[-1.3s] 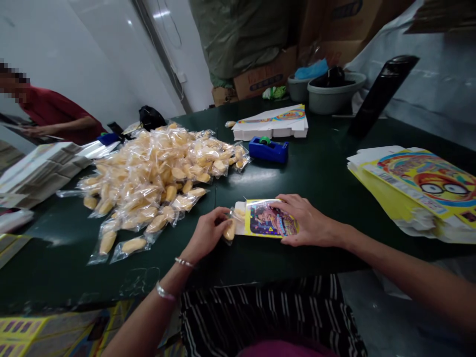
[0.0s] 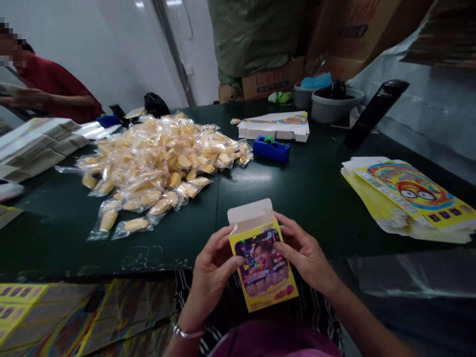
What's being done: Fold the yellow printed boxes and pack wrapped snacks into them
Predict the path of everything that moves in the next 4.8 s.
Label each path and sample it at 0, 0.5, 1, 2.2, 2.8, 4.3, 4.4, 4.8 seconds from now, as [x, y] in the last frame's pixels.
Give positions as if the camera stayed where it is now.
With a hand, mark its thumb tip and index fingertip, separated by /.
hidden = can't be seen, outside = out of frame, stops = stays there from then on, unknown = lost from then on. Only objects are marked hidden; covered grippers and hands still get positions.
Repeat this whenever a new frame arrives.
yellow printed box: [263, 264] [265, 321] [271, 311] [271, 316] [272, 312] hidden [257, 231] [246, 194]
left hand: [246, 258]/[234, 231] [239, 296]/[235, 294] [247, 297]/[244, 298] [252, 305]/[262, 294] [251, 307]/[256, 294] unknown
right hand: [274, 242]/[270, 215] [271, 273]/[276, 276] [281, 283]/[287, 290] [283, 297]/[274, 291] [279, 302]/[273, 299] [286, 141]/[283, 145] [286, 141]/[284, 145] [288, 157]/[291, 163]

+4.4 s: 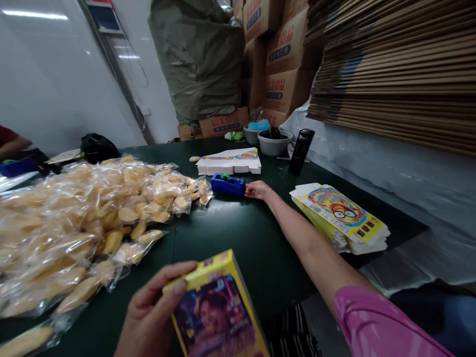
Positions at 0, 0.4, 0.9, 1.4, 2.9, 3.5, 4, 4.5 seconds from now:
yellow printed box: [216, 312] [200, 261] [221, 267] [203, 268] hidden hidden hidden hidden
left hand: [187, 278]/[191, 268] [192, 276]/[199, 260] [215, 290]/[225, 277] [193, 293]/[190, 273] unknown
right hand: [244, 179]/[242, 182] [243, 202]/[246, 207] [227, 278]/[235, 287] [216, 275]/[232, 274] unknown

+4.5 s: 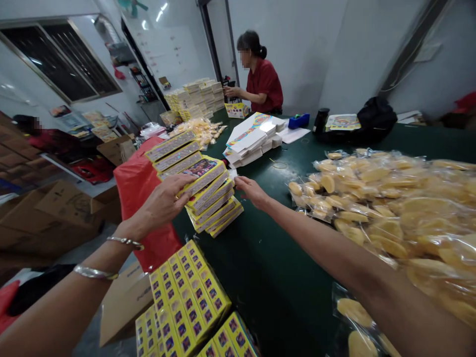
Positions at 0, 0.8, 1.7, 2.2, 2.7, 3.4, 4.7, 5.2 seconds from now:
left hand: [193, 191]/[199, 180] [172, 212]/[172, 206] [189, 261]/[189, 256] [185, 275]/[188, 270] [183, 284]/[187, 276] [174, 292]/[182, 283] unknown
right hand: [234, 180]/[231, 181] [249, 208]/[249, 207] [244, 218]/[237, 201] [234, 204]/[233, 191] [235, 190]/[236, 178] [231, 175]/[227, 157] unknown

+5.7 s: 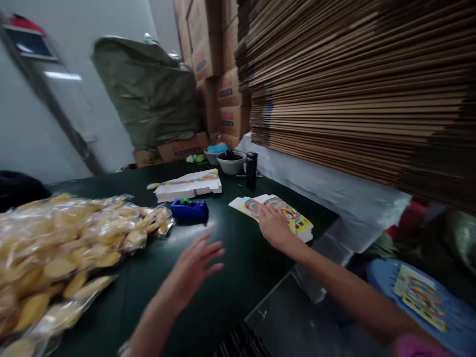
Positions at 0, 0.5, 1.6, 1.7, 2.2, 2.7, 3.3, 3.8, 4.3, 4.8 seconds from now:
yellow printed box: [269, 212] [204, 277] [192, 307] [190, 319] outside outside outside outside outside outside
left hand: [218, 235]/[223, 232] [156, 288]/[153, 278] [133, 308]/[136, 301] [122, 326]/[119, 312] outside outside outside outside outside outside
right hand: [259, 222]/[253, 215] [207, 262]/[210, 266] [167, 297]/[170, 296] [170, 296]/[167, 295] outside/[175, 347] outside outside/[224, 355] outside outside outside

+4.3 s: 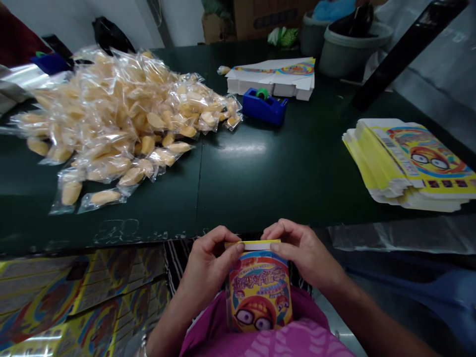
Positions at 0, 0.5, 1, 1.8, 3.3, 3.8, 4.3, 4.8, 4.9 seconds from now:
yellow printed box: [258, 286] [254, 284] [260, 289] [261, 300] [240, 207] [245, 209] [247, 210] [246, 200] [236, 167]
left hand: [245, 244]/[240, 252] [237, 241]/[234, 257] [235, 257]/[236, 241] [235, 266]/[239, 258] [224, 183]/[225, 185] [232, 184]/[233, 186] [235, 184]/[235, 188] [224, 157]/[223, 159] [209, 148]/[209, 142]
right hand: [270, 243]/[271, 244] [262, 240]/[264, 246] [275, 249]/[270, 257] [275, 264]/[269, 266] [270, 93]/[276, 85] [282, 95]/[283, 108] [290, 108]/[287, 112] [288, 112]/[286, 120] [294, 105]/[296, 116]

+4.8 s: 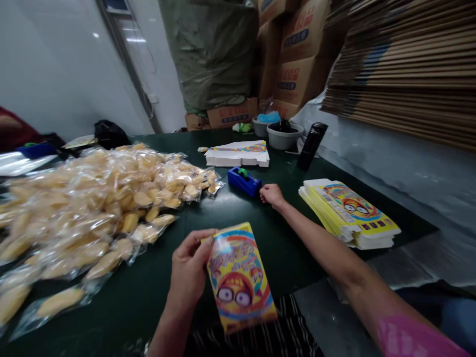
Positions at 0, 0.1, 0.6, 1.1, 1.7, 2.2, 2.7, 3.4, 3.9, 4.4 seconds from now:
yellow printed box: [238, 276] [226, 248] [207, 225] [227, 242] [224, 324] [244, 259] [244, 247] [250, 253] [252, 253] [257, 252]
wrapped yellow snack: hidden hidden hidden hidden [136, 253] [162, 228] [211, 236] [216, 263] hidden hidden
wrapped yellow snack: hidden hidden hidden hidden hidden hidden hidden hidden [196, 192] [200, 233]
left hand: [215, 237]/[214, 235] [204, 236]/[204, 230] [209, 255]/[225, 251] [218, 270]/[224, 263] [223, 267]/[216, 255] [171, 236]/[172, 222] [203, 246]/[210, 246] [214, 259]/[217, 250] [204, 205]/[206, 200] [189, 252]/[195, 244]
right hand: [259, 183]/[260, 188] [262, 181]/[265, 189] [232, 230]/[234, 242] [229, 242]/[229, 246] [255, 302]/[230, 257] [252, 244]/[238, 231] [264, 270]/[244, 234] [268, 269]/[245, 240] [271, 267]/[247, 239] [275, 266]/[254, 237]

